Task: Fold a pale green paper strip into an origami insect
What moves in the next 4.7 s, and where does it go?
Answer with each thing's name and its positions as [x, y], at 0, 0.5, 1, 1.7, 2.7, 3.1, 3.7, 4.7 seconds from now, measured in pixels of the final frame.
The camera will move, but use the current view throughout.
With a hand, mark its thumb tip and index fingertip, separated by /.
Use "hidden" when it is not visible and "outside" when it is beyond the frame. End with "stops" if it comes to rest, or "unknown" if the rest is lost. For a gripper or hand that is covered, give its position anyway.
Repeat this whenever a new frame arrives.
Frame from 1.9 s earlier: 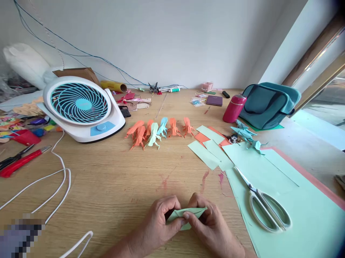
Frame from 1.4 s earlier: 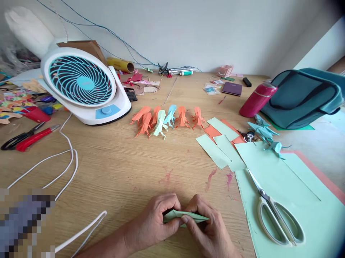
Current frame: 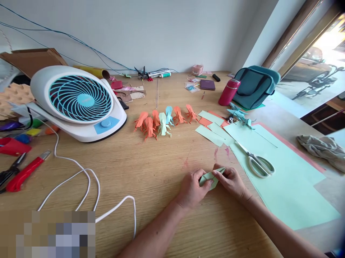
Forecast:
pale green folded paper: [212, 178] [211, 178] [212, 177] [211, 175] [208, 171] [205, 173] [205, 176] [205, 178]
left hand: [210, 181]/[207, 183] [211, 181]/[205, 183] [213, 182]/[205, 184] [212, 178]/[205, 181] [208, 176]/[206, 176] [211, 175]/[206, 174] [211, 178]/[209, 174] [214, 179]/[209, 176]
right hand: [211, 172]/[220, 182] [214, 173]/[219, 180] [213, 171]/[218, 179] [213, 175]/[212, 175] [217, 169]/[214, 168] [219, 175]/[221, 166] [215, 177]/[207, 171] [212, 181]/[205, 173]

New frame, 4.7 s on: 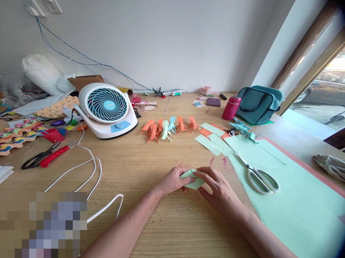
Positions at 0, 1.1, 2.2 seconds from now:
left hand: [200, 179]/[199, 180] [186, 174]/[190, 176] [188, 179]/[194, 181]

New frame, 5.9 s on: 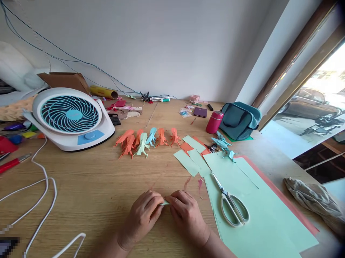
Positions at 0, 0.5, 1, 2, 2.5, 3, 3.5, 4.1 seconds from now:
pale green folded paper: [165, 203] [165, 203] [166, 202] [166, 201] [165, 201] [161, 208] stops
left hand: [160, 203]/[165, 205] [159, 202]/[162, 205] [158, 203]/[162, 208] [162, 208]/[164, 212] [163, 210]/[163, 215] [158, 219]/[158, 222] [156, 219]/[156, 223] [157, 221]/[155, 225]
right hand: [172, 203]/[163, 200] [172, 204]/[164, 201] [176, 205]/[172, 207] [172, 206]/[170, 209] [170, 208]/[169, 213] [167, 215]/[167, 219] [172, 209]/[168, 212] [165, 221]/[164, 221]

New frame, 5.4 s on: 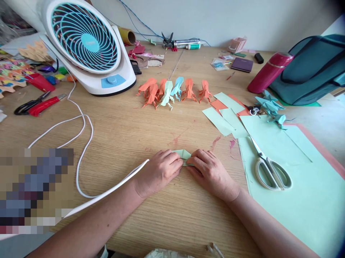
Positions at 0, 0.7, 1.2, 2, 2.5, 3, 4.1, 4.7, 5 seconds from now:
left hand: [181, 166]/[179, 168] [179, 166]/[176, 172] [181, 166]/[178, 170] [180, 165]/[179, 170] [178, 164]/[178, 169] [178, 164]/[177, 168] [174, 164]/[174, 167] stops
right hand: [189, 165]/[189, 167] [191, 166]/[190, 170] [194, 165]/[194, 171] [200, 166]/[198, 171] [199, 166]/[199, 171] [200, 166]/[199, 171] [195, 165]/[195, 170] [200, 166]/[198, 172] [200, 166]/[199, 171]

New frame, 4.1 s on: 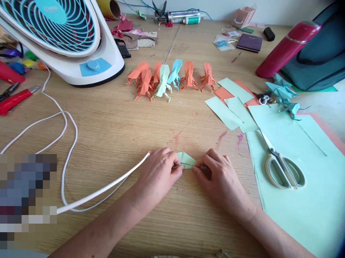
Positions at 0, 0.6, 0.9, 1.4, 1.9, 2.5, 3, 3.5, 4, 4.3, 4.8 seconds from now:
left hand: [176, 165]/[176, 170] [176, 165]/[176, 169] [176, 165]/[176, 170] [176, 165]/[176, 169] [184, 166]/[177, 168] stops
right hand: [199, 166]/[200, 172] [206, 167]/[204, 174] [205, 167]/[204, 173] [203, 166]/[204, 169] [210, 164]/[209, 168] [207, 167]/[205, 172] [210, 167]/[205, 170] [208, 167]/[206, 169] [210, 168]/[204, 164] [209, 167]/[204, 163] [209, 165]/[205, 164]

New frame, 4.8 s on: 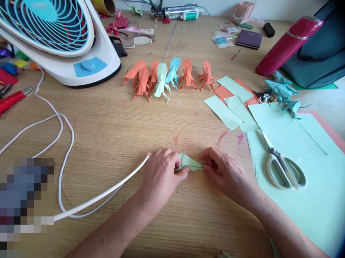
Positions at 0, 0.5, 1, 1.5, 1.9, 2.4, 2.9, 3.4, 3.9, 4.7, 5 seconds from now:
pale green folded paper: [186, 162] [187, 161] [181, 161] [186, 162] [182, 162] [180, 161] [180, 161] [180, 160] [176, 162] stops
left hand: [185, 168]/[177, 170] [185, 167]/[177, 170] [186, 167]/[178, 169] [183, 167]/[178, 171] [181, 166]/[178, 170] [176, 166]/[175, 170] [173, 165]/[174, 169] [173, 163]/[174, 169] [165, 186]/[176, 174] [163, 184]/[176, 170] [160, 184]/[172, 171]
right hand: [210, 166]/[205, 165] [204, 167]/[205, 166] [194, 167]/[188, 172] [208, 159]/[200, 160] [193, 162]/[187, 165] [189, 169]/[184, 173] [189, 172]/[181, 173] [190, 177]/[177, 172] [189, 175]/[180, 178] [190, 175]/[179, 178] [190, 174]/[183, 181]

